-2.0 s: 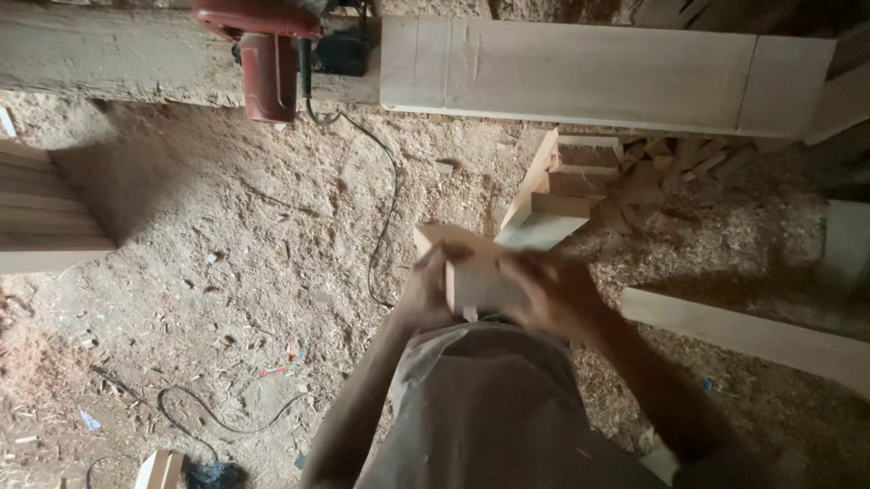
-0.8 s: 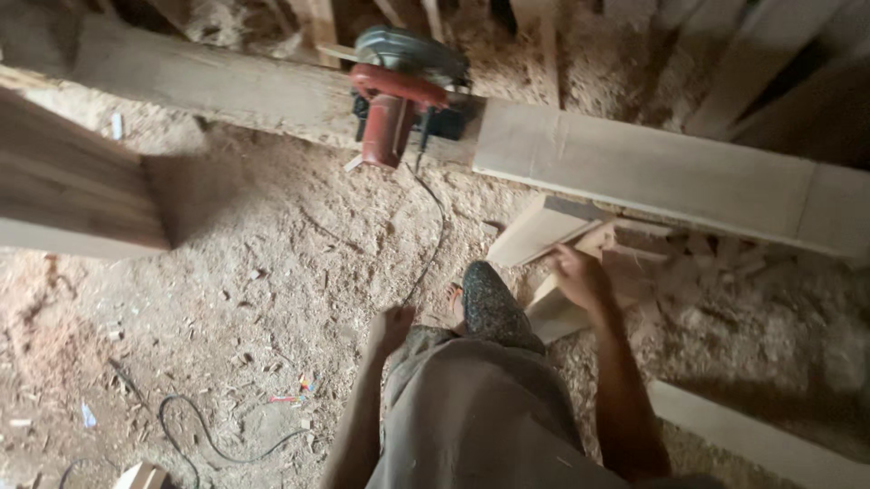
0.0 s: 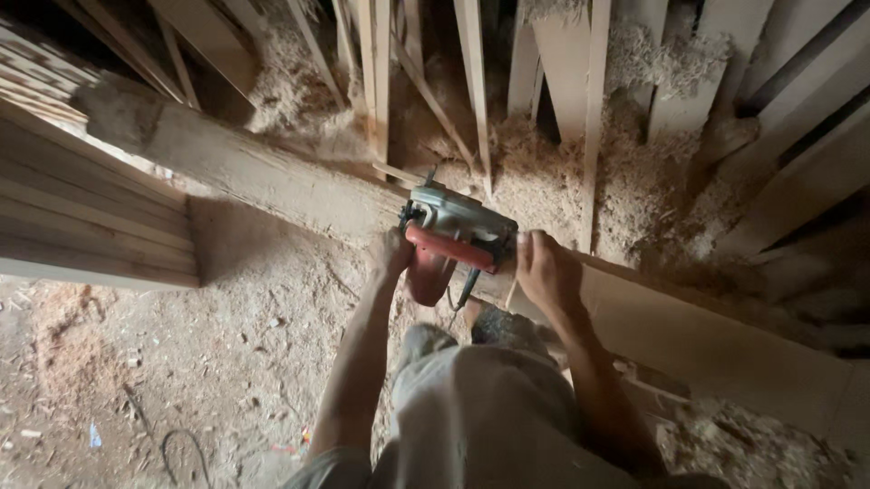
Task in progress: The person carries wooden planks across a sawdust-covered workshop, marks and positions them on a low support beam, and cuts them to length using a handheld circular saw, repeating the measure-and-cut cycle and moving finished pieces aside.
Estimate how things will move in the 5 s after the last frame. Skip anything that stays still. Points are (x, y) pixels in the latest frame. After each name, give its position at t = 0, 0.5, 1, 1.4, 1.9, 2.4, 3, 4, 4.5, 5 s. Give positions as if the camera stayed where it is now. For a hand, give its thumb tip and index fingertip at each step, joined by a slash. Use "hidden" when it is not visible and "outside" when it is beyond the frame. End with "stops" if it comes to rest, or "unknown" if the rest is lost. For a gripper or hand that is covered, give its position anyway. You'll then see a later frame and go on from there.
red circular saw: (449, 242) (454, 244) (451, 241) (450, 247) (440, 238) (563, 377) outside outside (591, 424) (491, 334)
pale plank with scored lines: (693, 346) (693, 346) (693, 346) (693, 346) (693, 346) (693, 346) (726, 378) (388, 248) (294, 206) (272, 182)
left hand: (414, 225)/(404, 231) (416, 221)/(408, 240) (417, 222)/(406, 239) (417, 226)/(406, 235) (334, 274)/(334, 277) (394, 266)/(389, 267) (578, 365)/(637, 309) (375, 302)/(366, 228) (332, 194)/(266, 204) (293, 157)/(233, 173)
right hand: (522, 238)/(528, 241) (513, 230)/(517, 232) (506, 228)/(508, 226) (516, 231)/(526, 234) (428, 263)/(415, 252) (523, 402)/(537, 369) outside outside (581, 404)/(607, 376) (495, 321)/(514, 291)

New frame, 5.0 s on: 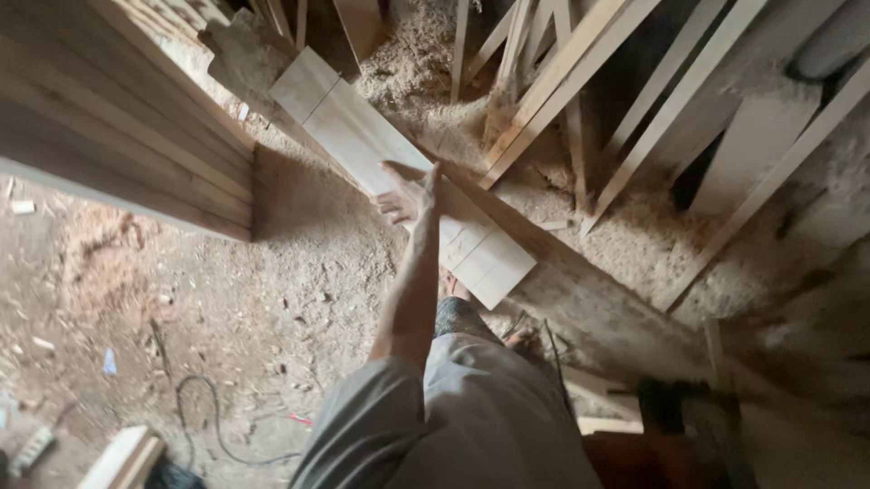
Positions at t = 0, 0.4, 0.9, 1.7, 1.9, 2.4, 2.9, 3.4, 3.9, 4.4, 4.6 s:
red circular saw: (680, 441) (609, 369) (596, 380) (542, 333) (534, 322) (524, 318) (488, 291) (432, 239) (401, 200) (400, 175) (403, 176)
left hand: (439, 161)/(371, 160) (427, 227)/(393, 224) (534, 279)/(531, 244) (493, 285)/(478, 273) (492, 282)/(483, 291) (477, 282)/(452, 276) (444, 259)/(445, 270) (398, 210)/(393, 214) (364, 178)/(327, 170) (329, 122)/(303, 98) (340, 87)/(340, 78)
right hand: (664, 417)/(692, 391) (599, 399)/(613, 376) (582, 413)/(600, 377) (529, 374)/(533, 333) (512, 362)/(522, 328) (501, 362)/(513, 336) (462, 325)/(472, 302) (393, 254)/(405, 238) (350, 213)/(365, 191) (353, 207)/(358, 170) (353, 203)/(359, 174)

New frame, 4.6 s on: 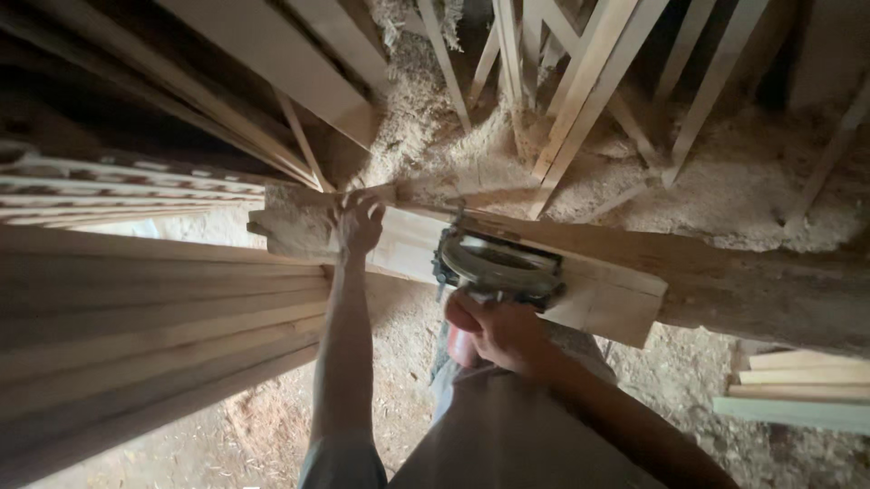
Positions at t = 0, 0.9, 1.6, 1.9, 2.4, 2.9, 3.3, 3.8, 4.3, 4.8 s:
red circular saw: (496, 274) (491, 281) (499, 291) (479, 284) (422, 265) (373, 254) (341, 242) (327, 245) (615, 311) (835, 355)
thin pale wood strip: hidden hidden hidden hidden hidden hidden hidden hidden (446, 232) (488, 235)
left hand: (380, 204)/(376, 196) (423, 288)/(419, 284) (453, 280)/(445, 277) (431, 273)/(420, 269) (378, 255)/(353, 254) (340, 247)/(337, 245) (324, 239)/(321, 236) (297, 264)/(292, 252) (440, 260)/(436, 255) (498, 240)/(507, 225)
right hand: (466, 326)/(455, 295) (474, 332)/(472, 313) (478, 339)/(475, 320) (452, 335)/(451, 313) (384, 313)/(387, 294) (322, 299)/(329, 267) (300, 283)/(291, 261) (312, 282)/(308, 282) (574, 360)/(568, 315) (758, 405)/(768, 364)

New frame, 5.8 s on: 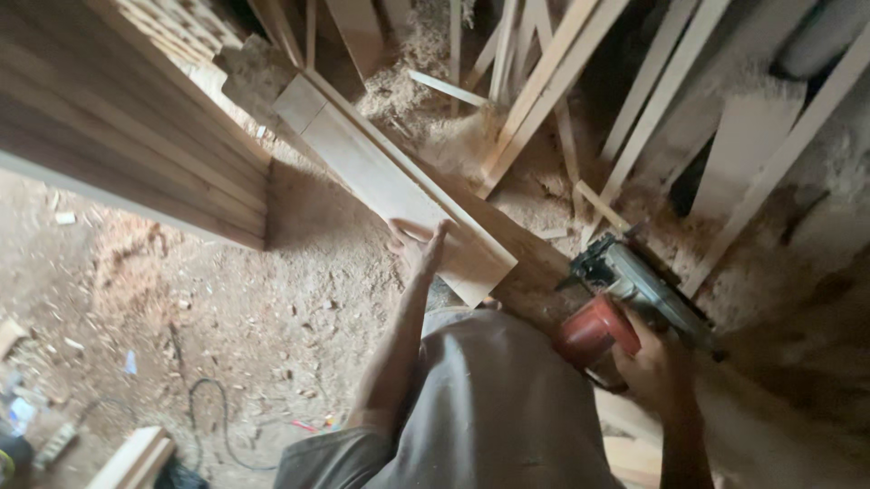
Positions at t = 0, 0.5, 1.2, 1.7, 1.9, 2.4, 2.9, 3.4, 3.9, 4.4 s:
red circular saw: (628, 306) (646, 337) (654, 359) stops
pale plank with scored lines: (391, 190) (388, 186) (392, 186) (376, 220) (374, 233) (380, 320) (451, 460) outside (620, 465) (612, 430)
left hand: (449, 223)/(383, 220) (433, 202)/(365, 209) (404, 168)/(334, 179) (353, 218)/(341, 196) (340, 231)/(332, 205) (327, 281)/(364, 271) (434, 401)/(455, 426) (399, 342)/(404, 343) (411, 355)/(411, 348) (450, 427)/(450, 423)
right hand: (615, 339)/(619, 302) (668, 365)/(658, 337) (516, 312)/(547, 288) (440, 323)/(467, 306) (449, 334)/(477, 312) (419, 434)/(444, 389) outside outside (658, 487)/(687, 477) (656, 487)/outside

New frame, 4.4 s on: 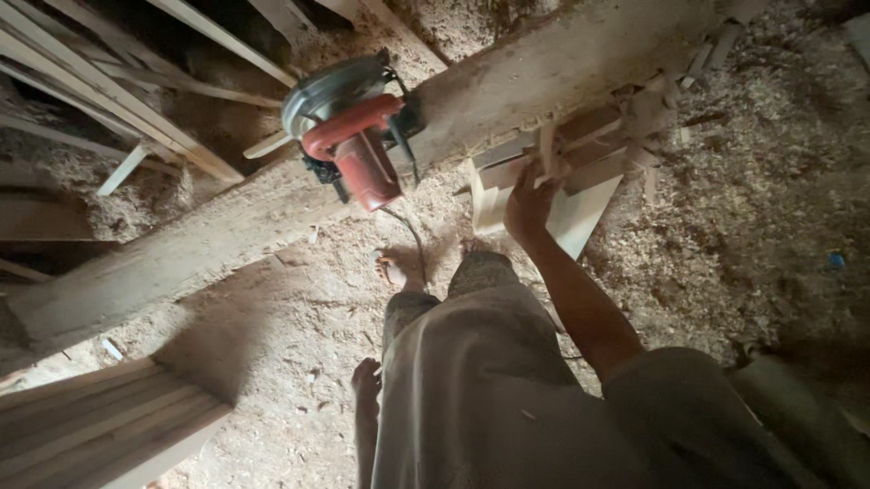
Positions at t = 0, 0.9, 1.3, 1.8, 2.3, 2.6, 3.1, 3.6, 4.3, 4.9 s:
red circular saw: (351, 132) (351, 132) (351, 132) (351, 132) (351, 132) (351, 132) (351, 132) (351, 132) (351, 132) (330, 121)
pale plank with scored lines: (495, 193) (495, 193) (495, 193) (462, 209) (517, 185) (516, 182) (505, 192) (505, 192) hidden hidden
greenish-grey wooden plank: (585, 206) (546, 252) (549, 283) (564, 310) (571, 306) (576, 299) (560, 292) (358, 348) (144, 307) (78, 271)
left hand: (370, 343)/(374, 340) (391, 357)/(383, 351) (429, 256)/(390, 234) (466, 224)/(429, 193) (524, 214)/(522, 167) (520, 214)/(516, 166) (467, 261)/(452, 233) (332, 359)/(347, 352) (218, 305)/(228, 294) (173, 249)/(174, 285)
right hand: (514, 193)/(531, 152) (551, 254)/(537, 236) (556, 301)/(535, 280) (567, 358)/(544, 325) (573, 337)/(561, 313) (569, 322)/(560, 297) (556, 313)/(543, 284) (398, 380)/(376, 348) (258, 297)/(262, 288) (338, 129)/(332, 101)

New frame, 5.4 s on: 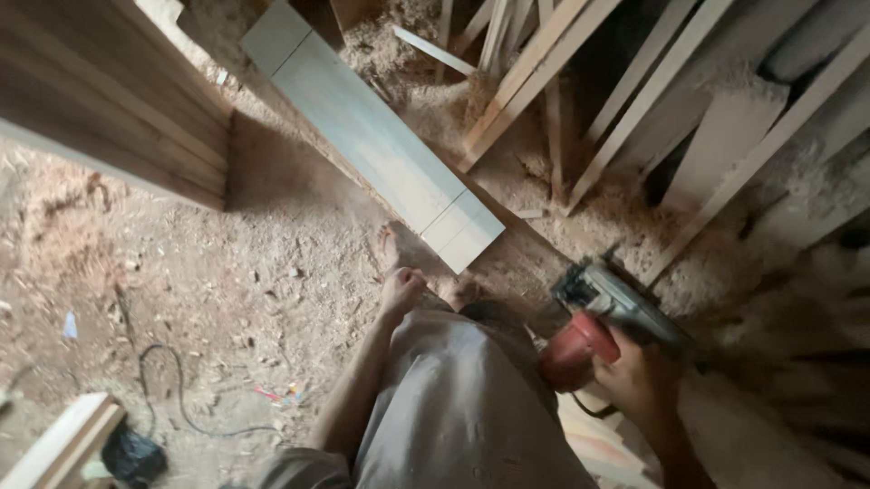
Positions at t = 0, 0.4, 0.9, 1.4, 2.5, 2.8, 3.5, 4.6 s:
red circular saw: (605, 329) (498, 296) (487, 288) (485, 285) (369, 176) (339, 145) (278, 77) (291, 61)
left hand: (425, 272)/(419, 277) (455, 254)/(434, 250) (473, 236)/(486, 252) (451, 245)/(444, 255) (331, 148)/(322, 152) (307, 117)/(293, 123) (251, 55)/(257, 66) (255, 81)/(270, 76)
right hand: (598, 360)/(604, 327) (494, 329)/(498, 288) (481, 312)/(488, 291) (467, 309)/(472, 293) (316, 178)/(328, 161) (278, 147)/(292, 131) (191, 68)/(230, 54) (261, 88)/(269, 59)

